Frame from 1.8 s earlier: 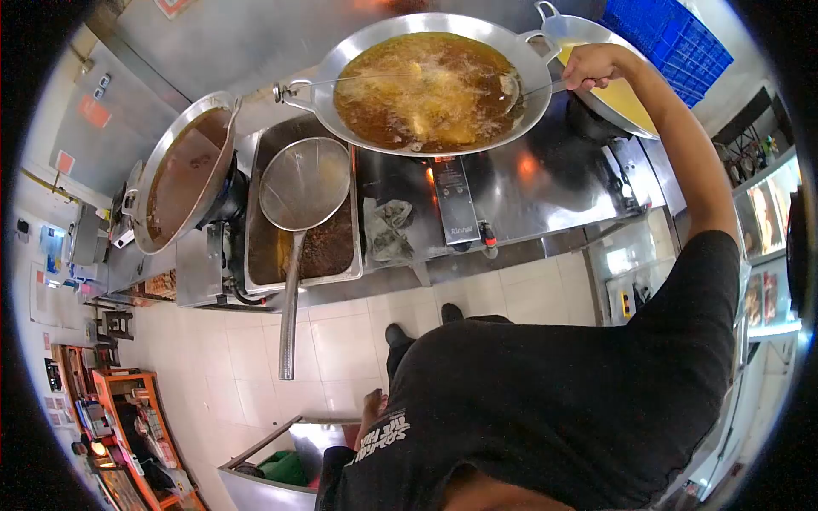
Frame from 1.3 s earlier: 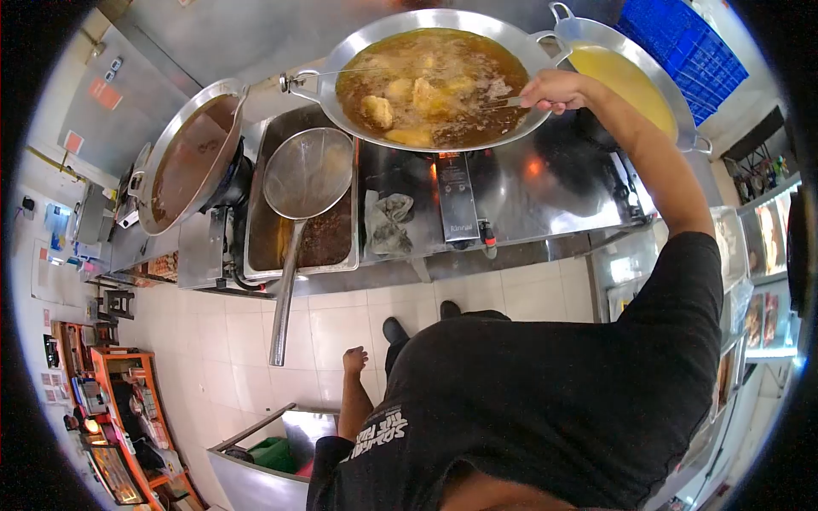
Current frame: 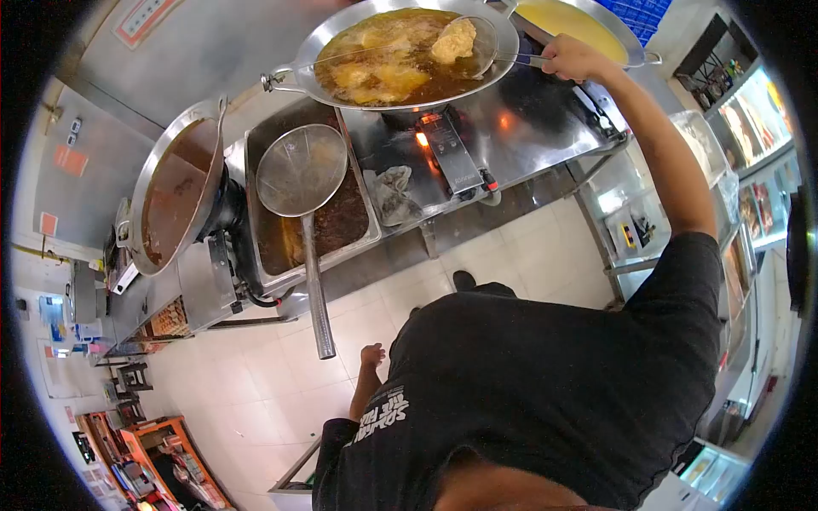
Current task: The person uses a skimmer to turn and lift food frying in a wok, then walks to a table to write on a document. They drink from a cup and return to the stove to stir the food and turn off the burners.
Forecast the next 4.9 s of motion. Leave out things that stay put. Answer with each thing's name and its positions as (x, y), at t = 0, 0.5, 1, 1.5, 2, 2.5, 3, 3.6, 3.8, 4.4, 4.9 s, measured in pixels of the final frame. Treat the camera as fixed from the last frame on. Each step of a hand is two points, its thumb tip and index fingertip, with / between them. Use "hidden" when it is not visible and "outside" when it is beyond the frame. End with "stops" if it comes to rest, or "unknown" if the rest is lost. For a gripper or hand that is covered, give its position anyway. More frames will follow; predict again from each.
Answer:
small wire mesh skimmer: (468, 46) (441, 44) (454, 3) (476, 40) (404, 31) (441, 17) (456, 12) (444, 6) (440, 6) (462, 21) (455, 55)
left hand: (384, 347)/(384, 347) (377, 340)/(376, 342) (377, 336)/(374, 339) (397, 360)/(398, 360) (403, 346)/(406, 347) (397, 344)/(397, 346) (388, 350)/(386, 345) (382, 350)/(384, 352) (381, 349)/(383, 349) (389, 352)/(386, 347) (394, 359)/(394, 358)
right hand: (548, 67)/(548, 67) (542, 89)/(535, 81) (534, 30)/(534, 28) (501, 30)/(504, 33) (465, 30)/(464, 33) (509, 33)/(519, 37) (520, 45)/(526, 43) (527, 54)/(525, 48) (530, 54)/(525, 47) (525, 33)/(531, 36) (496, 51)/(500, 54)

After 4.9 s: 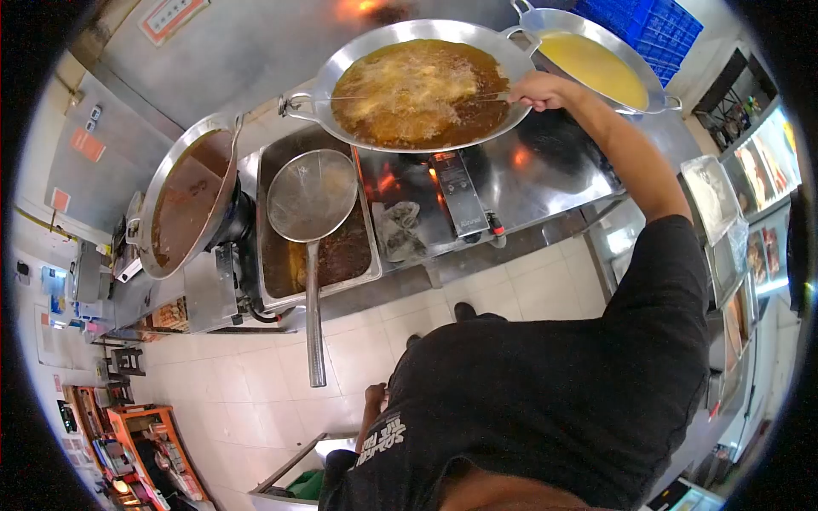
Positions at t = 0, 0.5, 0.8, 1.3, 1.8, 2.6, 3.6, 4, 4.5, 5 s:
small wire mesh skimmer: (470, 98) (457, 80) (476, 79) (481, 72) (467, 84) (463, 92) (493, 55) (456, 61) (417, 72) (434, 60)
left hand: (385, 387)/(386, 386) (383, 379)/(383, 379) (380, 385)/(381, 379) (374, 377)/(374, 378) (374, 376)/(374, 378) (372, 374)/(373, 375) (380, 367)/(378, 369) (390, 390)/(388, 389) (398, 383)/(399, 386) (386, 376)/(389, 378)
right hand: (513, 97)/(516, 101) (532, 100)/(539, 104) (554, 107)/(558, 110) (553, 118)/(555, 116) (547, 144)/(548, 140) (574, 162)/(571, 146) (549, 85)/(555, 84) (517, 75)/(522, 77) (476, 73)/(481, 76) (505, 74)/(512, 78)

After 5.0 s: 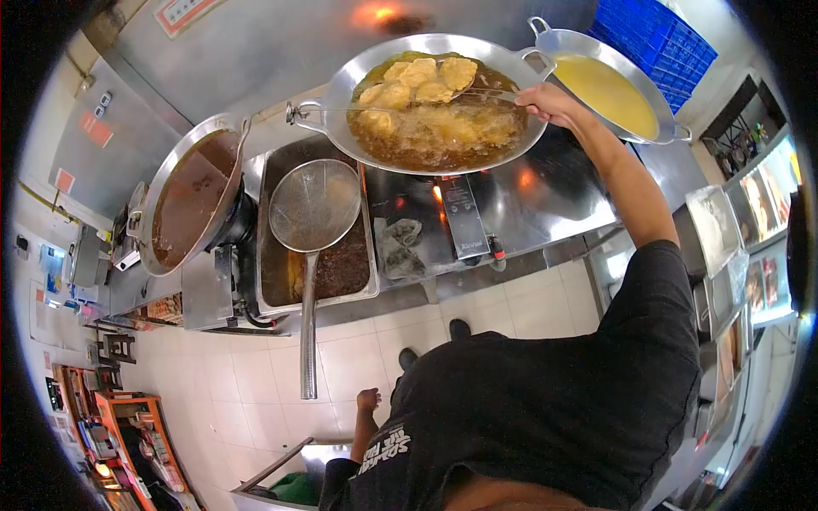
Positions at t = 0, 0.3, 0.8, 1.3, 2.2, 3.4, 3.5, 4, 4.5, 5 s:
small wire mesh skimmer: (447, 80) (464, 66) (465, 71) (465, 69) (459, 108) (350, 92) (340, 92) (286, 147) (310, 226) (311, 239)
large mesh strainer with long steel handle: (314, 204) (314, 204) (314, 204) (314, 204) (314, 204) (287, 249) (283, 251) (281, 275) (284, 267) (311, 239)
left hand: (376, 389)/(380, 391) (367, 392)/(372, 392) (370, 391)/(370, 395) (365, 390)/(368, 389) (322, 360)/(332, 360) (277, 405)/(284, 403) (277, 414)/(283, 407) (272, 434)/(278, 421) (281, 411)/(284, 401) (295, 367)/(303, 363)
right hand: (518, 100)/(525, 104) (526, 101)/(531, 104) (541, 121)/(540, 115) (554, 139)/(551, 128) (527, 156)/(535, 150) (440, 173)/(437, 162) (399, 194)/(402, 175) (370, 239)/(366, 222) (362, 267)/(367, 258) (362, 334)/(371, 330)

